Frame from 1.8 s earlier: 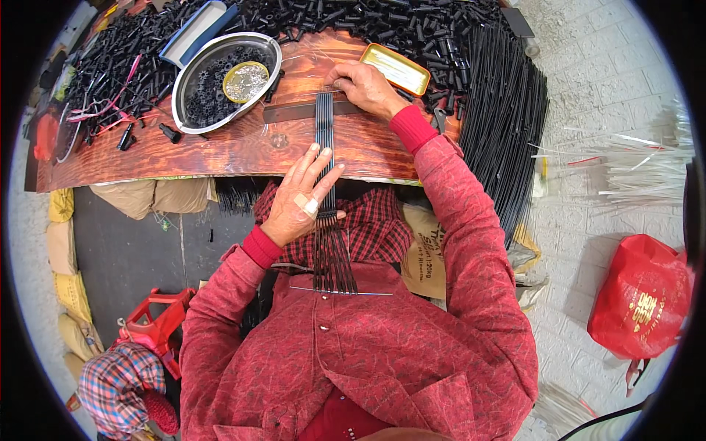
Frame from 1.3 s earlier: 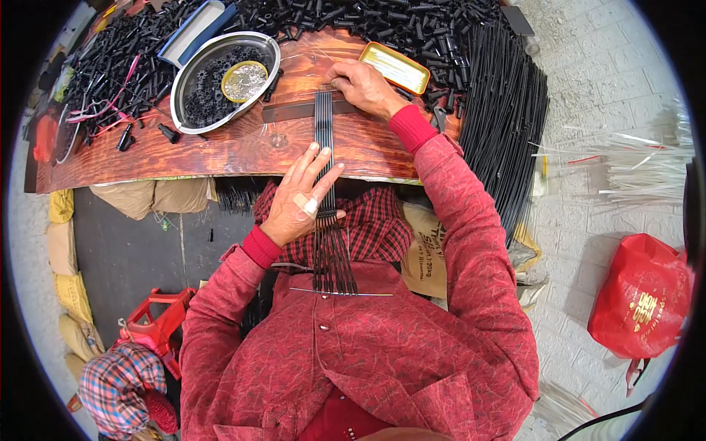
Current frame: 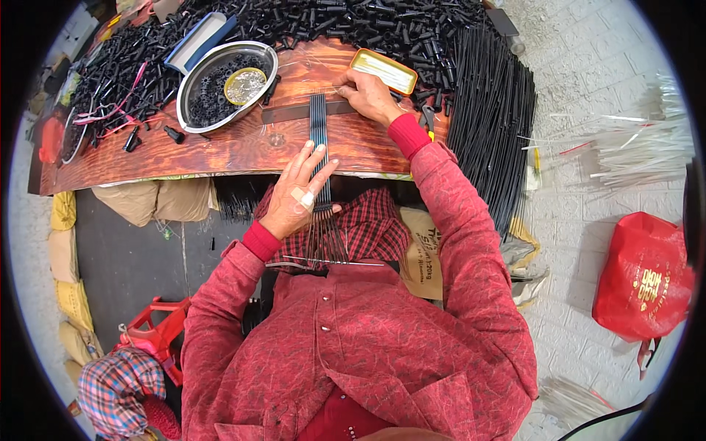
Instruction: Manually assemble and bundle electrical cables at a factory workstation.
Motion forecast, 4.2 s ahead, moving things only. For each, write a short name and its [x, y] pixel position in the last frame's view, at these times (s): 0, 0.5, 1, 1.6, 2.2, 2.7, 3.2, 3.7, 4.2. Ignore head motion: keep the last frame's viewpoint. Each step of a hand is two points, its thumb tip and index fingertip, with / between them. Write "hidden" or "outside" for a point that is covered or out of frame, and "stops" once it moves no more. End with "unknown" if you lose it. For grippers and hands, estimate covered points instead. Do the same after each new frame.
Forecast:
bundle of black umbrella ribs: [322, 193] [321, 190] [319, 190] [321, 165] [329, 164] [433, 119] [399, 146] [393, 153] [372, 142]
left hand: [337, 207]/[337, 160] [337, 206]/[336, 160] [326, 195]/[336, 160] [323, 198]/[336, 160] [312, 116]/[339, 98] [323, 172]/[322, 166] [338, 277]/[345, 272] [344, 263]/[317, 247] [334, 252]/[332, 246]
right hand: [340, 89]/[338, 85] [337, 90]/[336, 82] [350, 244]/[315, 220] [321, 220]/[314, 204] [329, 229]/[334, 216] [500, 102]/[476, 96] [411, 117]/[397, 119] [418, 111]/[399, 115] [401, 180]/[415, 164]

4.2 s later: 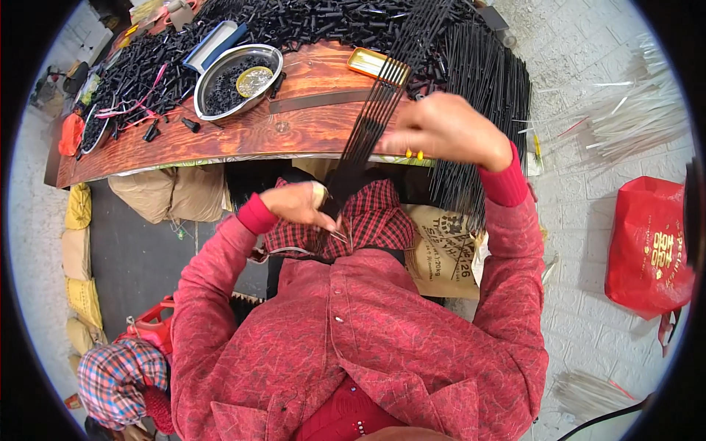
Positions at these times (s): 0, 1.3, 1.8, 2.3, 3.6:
bundle of black umbrella ribs: [370, 127] [339, 201] [285, 152] [308, 184] [337, 151]
left hand: [335, 230]/[334, 226] [319, 233]/[323, 228] [257, 146]/[269, 133] [290, 99]/[302, 93] [338, 110]/[356, 115]
right hand: [387, 144]/[403, 134] [340, 206]/[357, 215] [291, 164]/[302, 178] [296, 151]/[296, 144] [330, 80]/[327, 83]

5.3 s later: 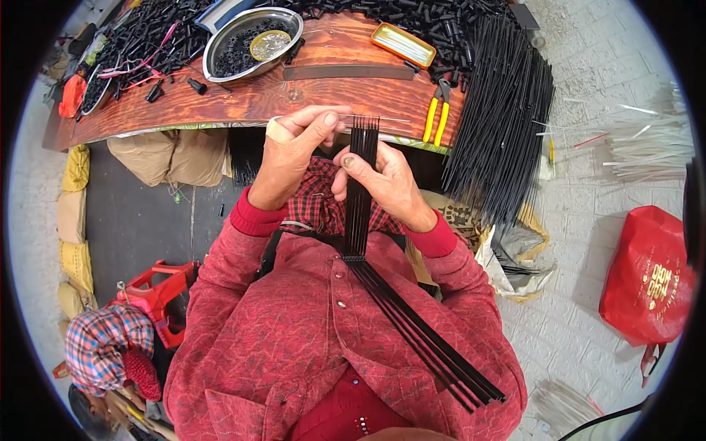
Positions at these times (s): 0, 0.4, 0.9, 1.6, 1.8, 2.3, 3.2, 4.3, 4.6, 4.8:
right hand: [346, 156]/[339, 159] [354, 145]/[339, 149] [365, 141]/[344, 143] [350, 139]/[335, 142] [357, 138]/[342, 147] [347, 142]/[335, 139] [359, 141]/[339, 141] [343, 150]/[342, 154] [339, 148]/[338, 154] [340, 143]/[339, 150]

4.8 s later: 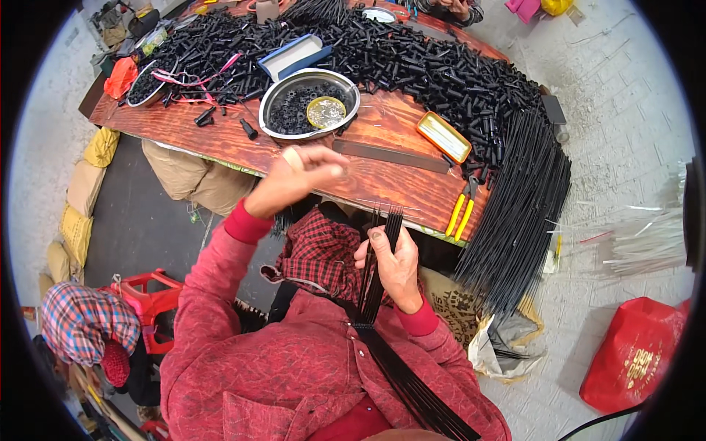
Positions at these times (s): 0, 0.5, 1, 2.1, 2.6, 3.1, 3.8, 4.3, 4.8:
bundle of black umbrella ribs: [363, 322] [366, 312] [377, 302] [388, 306] [387, 311] [389, 309] [389, 315] [380, 331] [375, 335]
slim black plastic notch cap: hidden hidden hidden hidden [399, 131] [376, 114] [384, 135] [378, 192] [378, 205]
black plastic runner sleeve: hidden hidden hidden hidden hidden hidden [371, 130] [355, 173] [354, 186]
left hand: [338, 171]/[348, 166] [310, 85]/[313, 82] [363, 73]/[367, 62] [387, 102]/[386, 98] [396, 141]/[385, 132] [378, 123]/[365, 108] [383, 140]/[377, 128] [377, 196]/[380, 189] [374, 201]/[382, 196]
right hand: [376, 229]/[373, 234] [381, 222]/[378, 229] [394, 217]/[389, 226] [397, 224]/[391, 231] [395, 227]/[389, 233] [392, 227]/[387, 231] [398, 231]/[392, 237] [393, 240]/[386, 244] [389, 244]/[383, 247]

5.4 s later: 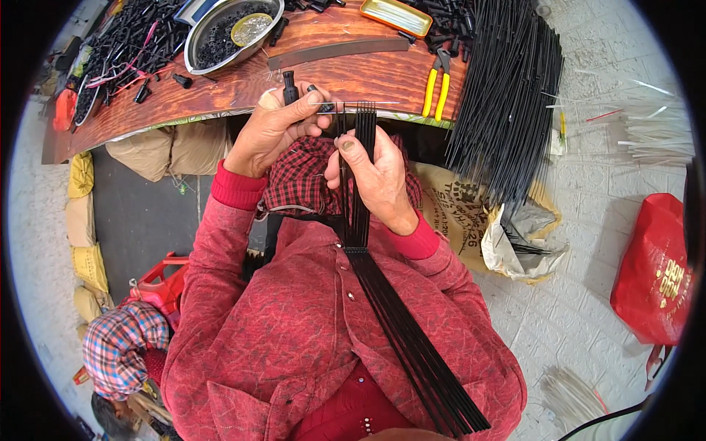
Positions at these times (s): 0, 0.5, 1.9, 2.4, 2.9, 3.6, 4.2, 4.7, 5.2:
slim black plastic notch cap: [321, 101] [319, 100] [328, 98] [322, 101] [317, 99] [301, 105] stops
black plastic runner sleeve: [290, 87] [291, 90] [276, 107] [276, 106] [271, 108] [256, 117] [259, 115] [263, 116] [252, 120]
left hand: [314, 92]/[323, 96] [316, 91]/[328, 97] [312, 112]/[325, 96] [319, 118]/[323, 97] [314, 116]/[317, 94] [300, 127]/[302, 102] [302, 123]/[303, 101] [296, 127]/[304, 104] [295, 126]/[300, 106]
right hand: [344, 135]/[340, 141] [343, 137]/[340, 143] [339, 133]/[336, 139] [333, 137]/[329, 139] [326, 138]/[324, 140] [318, 140]/[314, 144] [328, 132]/[316, 142] [328, 130]/[318, 153] [329, 131]/[316, 149]

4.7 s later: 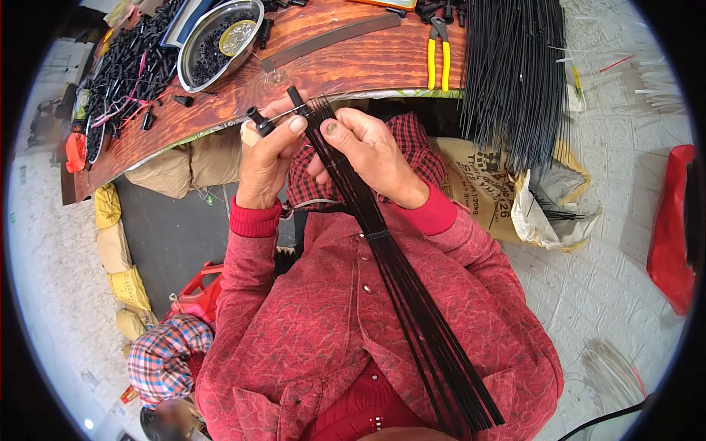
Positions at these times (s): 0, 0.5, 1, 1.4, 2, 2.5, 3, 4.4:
right hand: [326, 123]/[323, 146] [327, 123]/[320, 143] [324, 125]/[312, 146] [319, 127]/[315, 146] [319, 129]/[319, 138] [316, 130]/[320, 140] [316, 134]/[320, 145] [313, 127]/[310, 133]

